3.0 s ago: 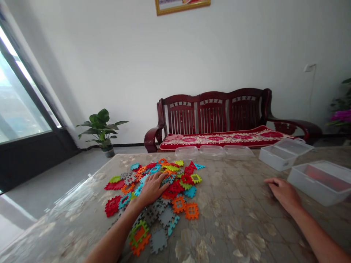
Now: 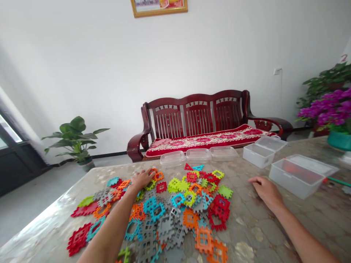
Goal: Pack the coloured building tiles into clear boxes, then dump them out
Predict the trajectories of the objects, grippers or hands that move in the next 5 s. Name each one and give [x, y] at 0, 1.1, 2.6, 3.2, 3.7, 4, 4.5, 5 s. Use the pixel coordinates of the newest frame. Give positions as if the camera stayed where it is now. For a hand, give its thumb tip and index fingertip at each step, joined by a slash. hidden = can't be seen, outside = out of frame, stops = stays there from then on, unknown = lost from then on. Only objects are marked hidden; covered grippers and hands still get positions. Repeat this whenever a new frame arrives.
pile of coloured building tiles: [165, 207] hidden [176, 207] [176, 202] stops

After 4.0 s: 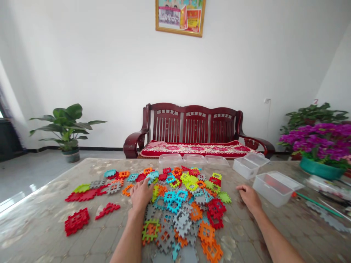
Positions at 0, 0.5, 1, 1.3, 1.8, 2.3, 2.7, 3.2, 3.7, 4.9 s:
shallow clear plastic container: [217, 161] [217, 161] [217, 161] [217, 161] [217, 161] [216, 161] [221, 163] [274, 203] [305, 213] [280, 193]
large clear box with hinged lid: [275, 188] [275, 188] [275, 188] [275, 188] [275, 188] [275, 188] [275, 188] [275, 188] [275, 188] [257, 175]
right hand: [241, 190]/[236, 189] [241, 190]/[236, 189] [241, 190]/[236, 189] [240, 191]/[235, 188] [230, 168]/[232, 166] [223, 163]/[224, 165] [229, 163]/[229, 164] [291, 196]/[285, 193] [320, 208]/[326, 214] [289, 191]/[290, 191]

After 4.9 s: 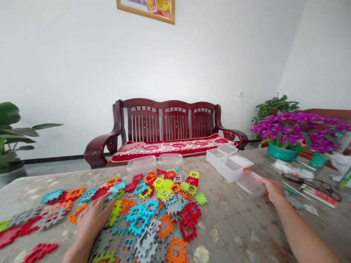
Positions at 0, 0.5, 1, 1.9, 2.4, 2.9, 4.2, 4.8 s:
shallow clear plastic container: [252, 183] [249, 181] [249, 185] [248, 182] [240, 179] stops
large clear box with hinged lid: [232, 168] [226, 165] stops
right hand: [259, 179]/[260, 179] [261, 172]/[265, 170] [201, 166]/[198, 162] [235, 184]/[232, 179] [203, 172]/[201, 168] [179, 161]/[181, 165] unknown

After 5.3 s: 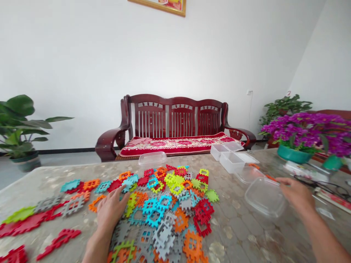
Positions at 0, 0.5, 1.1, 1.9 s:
shallow clear plastic container: [250, 174] [250, 174] [255, 175] [262, 176]
shallow clear plastic container: [266, 197] [279, 195] [291, 199] [291, 199]
right hand: [279, 184]/[275, 182] [290, 188]/[290, 185] [244, 179]/[245, 175] [227, 157]/[226, 154]

